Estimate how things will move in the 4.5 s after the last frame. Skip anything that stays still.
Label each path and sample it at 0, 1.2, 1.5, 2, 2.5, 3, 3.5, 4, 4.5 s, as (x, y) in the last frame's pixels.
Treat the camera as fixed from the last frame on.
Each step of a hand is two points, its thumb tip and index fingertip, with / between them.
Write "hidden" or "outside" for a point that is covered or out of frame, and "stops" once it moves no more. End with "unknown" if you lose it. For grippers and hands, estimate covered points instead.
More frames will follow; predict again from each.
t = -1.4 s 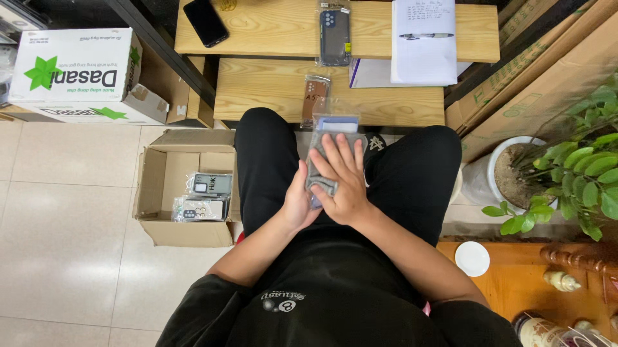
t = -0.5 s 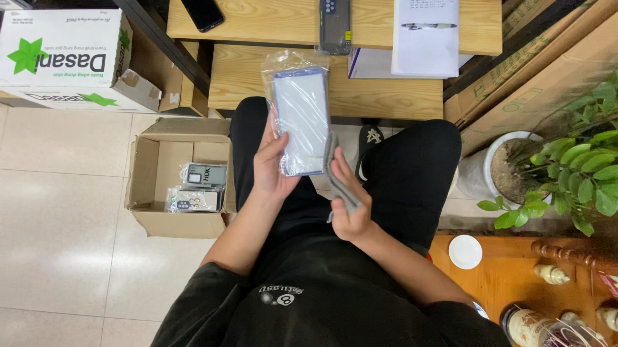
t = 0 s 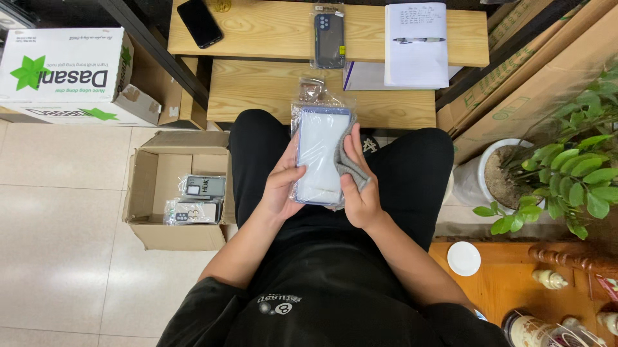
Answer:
blue phone case in clear wrapper: (321, 156) (331, 157) (327, 167) (307, 143) (329, 177) (294, 142) (311, 139) (329, 188) (291, 140)
gray cleaning cloth: (350, 164) (358, 143) (365, 148) (319, 180) (349, 148) (368, 157) (315, 184) (346, 157) (306, 203)
left hand: (309, 169)/(308, 127) (323, 174)/(317, 136) (317, 175)/(319, 149) (284, 134)/(317, 129) (319, 160)/(333, 151) (274, 128)/(304, 123) (293, 138)/(324, 129) (332, 172)/(342, 148) (281, 127)/(276, 110)
right hand: (347, 175)/(350, 140) (356, 154)/(355, 124) (372, 142)/(364, 124) (295, 220)/(287, 188) (353, 144)/(344, 117) (387, 143)/(382, 141) (303, 219)/(300, 176) (352, 155)/(342, 118) (300, 234)/(292, 193)

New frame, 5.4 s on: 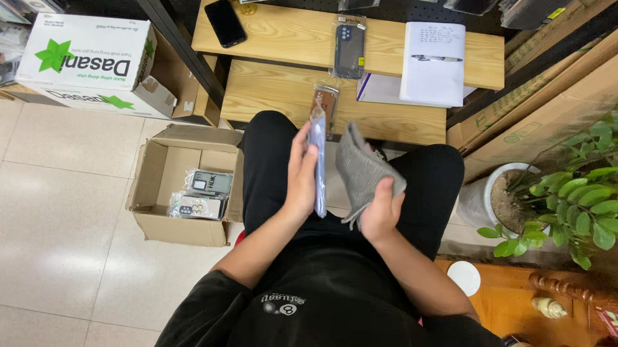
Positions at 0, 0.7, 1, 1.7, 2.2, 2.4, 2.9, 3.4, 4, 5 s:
blue phone case in clear wrapper: (319, 166) (343, 206) (336, 195) (337, 210) (337, 202) (334, 206) (333, 217) (338, 208) (331, 227) (337, 227)
gray cleaning cloth: (365, 173) (366, 179) (374, 182) (357, 177) (366, 178) (385, 176) (356, 177) (357, 178) (347, 182) (358, 190)
left hand: (312, 147)/(307, 123) (343, 186)/(347, 154) (347, 188)/(351, 163) (340, 202)/(347, 196) (343, 190)/(353, 177) (343, 191)/(345, 161) (338, 206)/(348, 177) (334, 192)/(343, 163) (343, 211)/(355, 197) (337, 216)/(349, 193)
right hand: (386, 184)/(363, 161) (378, 191)/(358, 155) (398, 192)/(391, 169) (351, 206)/(341, 178) (377, 187)/(361, 168) (407, 178)/(390, 178) (356, 203)/(347, 179) (357, 202)/(350, 174) (326, 209)/(323, 184) (359, 207)/(351, 193)

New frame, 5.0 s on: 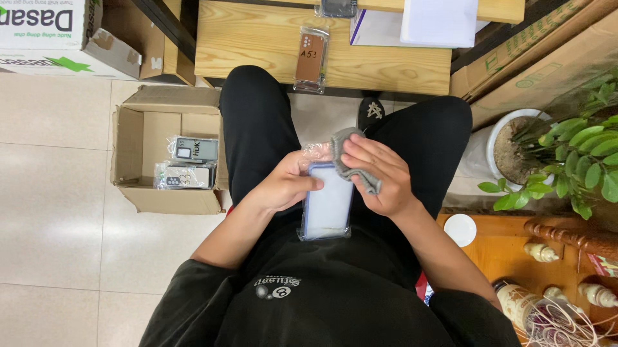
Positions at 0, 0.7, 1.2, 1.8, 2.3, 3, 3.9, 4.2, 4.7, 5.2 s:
blue phone case in clear wrapper: (328, 200) (330, 205) (329, 209) (327, 210) (331, 205) (328, 203) (336, 201) (322, 169) (333, 183) (324, 88)
gray cleaning cloth: (350, 159) (340, 155) (342, 159) (339, 164) (362, 170) (332, 163) (358, 147) (373, 161) (364, 141) (349, 156)
left hand: (328, 187)/(340, 161) (338, 179)/(348, 159) (336, 188)/(346, 169) (336, 191)/(343, 181) (332, 192)/(345, 161) (334, 177)/(342, 155) (334, 188)/(345, 157) (303, 137)/(313, 132) (329, 146)/(333, 149) (297, 49)/(306, 51)
right hand: (352, 179)/(341, 163) (324, 194)/(312, 167) (316, 194)/(306, 169) (321, 210)/(308, 186) (367, 197)/(351, 178) (331, 197)/(315, 170) (367, 145)/(357, 156) (376, 174)/(365, 159) (368, 147)/(354, 124) (365, 129)/(351, 133)

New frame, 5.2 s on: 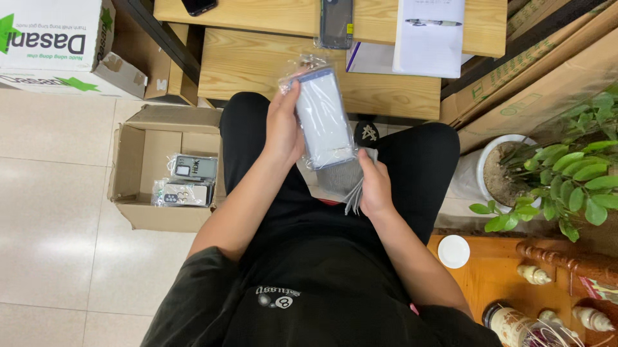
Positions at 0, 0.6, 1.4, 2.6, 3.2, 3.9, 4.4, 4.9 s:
blue phone case in clear wrapper: (323, 117) (329, 10) (361, 6) (339, 9) outside stops
gray cleaning cloth: (346, 178) (375, 80) (354, 31) (422, 23) (378, 36) (361, 38) (362, 43) (344, 62)
left hand: (299, 81)/(307, 82) outside (340, 28)/(366, 41) (348, 22)/outside (371, 36)/(366, 15) (339, 4)/(337, 9) (360, 38)/(355, 39) (355, 34)/(351, 35)
right hand: (361, 153)/(348, 156) (396, 62)/(389, 75) (332, 63)/(339, 21) (462, 10)/outside (402, 19)/(396, 21) (401, 32)/(398, 29) (370, 38)/(372, 45) (345, 76)/(338, 60)

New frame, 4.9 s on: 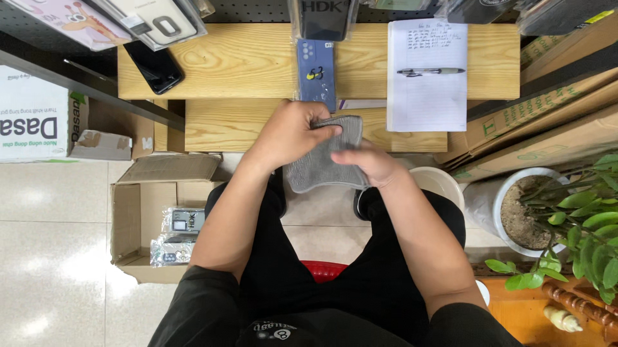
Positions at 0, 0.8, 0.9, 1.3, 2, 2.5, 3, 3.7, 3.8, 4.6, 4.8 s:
gray cleaning cloth: (326, 154) (398, 92) (398, 89) (398, 84) (433, 81) (386, 114) (365, 76) (312, 136) (305, 144) (359, 107) (335, 122)
brown A53 phone case in clear wrapper: hidden (302, 128) (301, 132) (298, 130) (321, 151) (349, 99) (339, 126) (310, 79) (298, 75) (332, 90) (339, 93)
left hand: (335, 132)/(330, 134) (317, 150)/(289, 125) (319, 144)/(287, 118) (308, 143)/(285, 122) (311, 200)/(328, 146) (348, 121)/(343, 99) (349, 130)/(354, 90) (279, 92)/(311, 87) (275, 87)/(286, 67) (328, 123)/(356, 109) (298, 109)/(332, 94)
right hand: (330, 163)/(322, 140) (423, 95)/(417, 83) (426, 90)/(417, 80) (427, 81)/(414, 71) (484, 67)/(456, 53) (396, 90)/(381, 83) (346, 126)/(348, 66) (295, 179)/(285, 141) (298, 184)/(283, 151) (328, 149)/(332, 105) (309, 167)/(304, 126)

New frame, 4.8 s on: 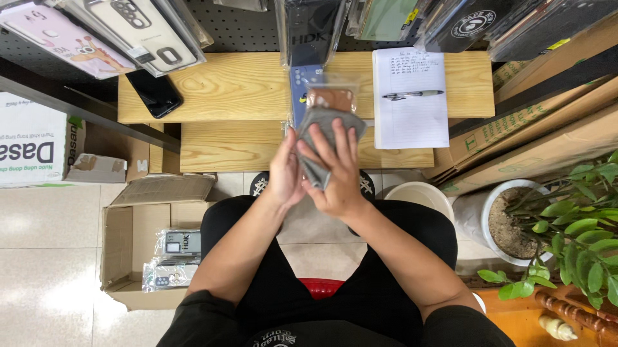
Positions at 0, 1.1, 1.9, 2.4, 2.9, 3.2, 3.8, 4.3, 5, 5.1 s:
gray cleaning cloth: (326, 143) (355, 150) (323, 165) (340, 156) (357, 136) (367, 128) (357, 129) (372, 120) (338, 144) (335, 144)
brown A53 phone case in clear wrapper: (329, 116) (303, 116) (272, 106) (290, 110) (281, 107) (300, 113) (297, 115) (316, 125) (297, 116) (291, 113)
left hand: (292, 131)/(323, 117) (328, 141)/(328, 134) (299, 127)/(290, 141) (311, 134)/(313, 138) (306, 131)/(307, 142) (323, 138)/(325, 143) (325, 139)/(327, 147) (316, 158)/(319, 135) (304, 136)/(292, 106) (297, 133)/(285, 106)
right hand: (303, 185)/(298, 147) (362, 120)/(360, 131) (325, 161)/(310, 154) (359, 147)/(337, 135) (395, 122)/(368, 119) (404, 116)/(367, 109) (356, 131)/(352, 121) (384, 127)/(389, 126) (330, 144)/(323, 147) (327, 148)/(323, 151)

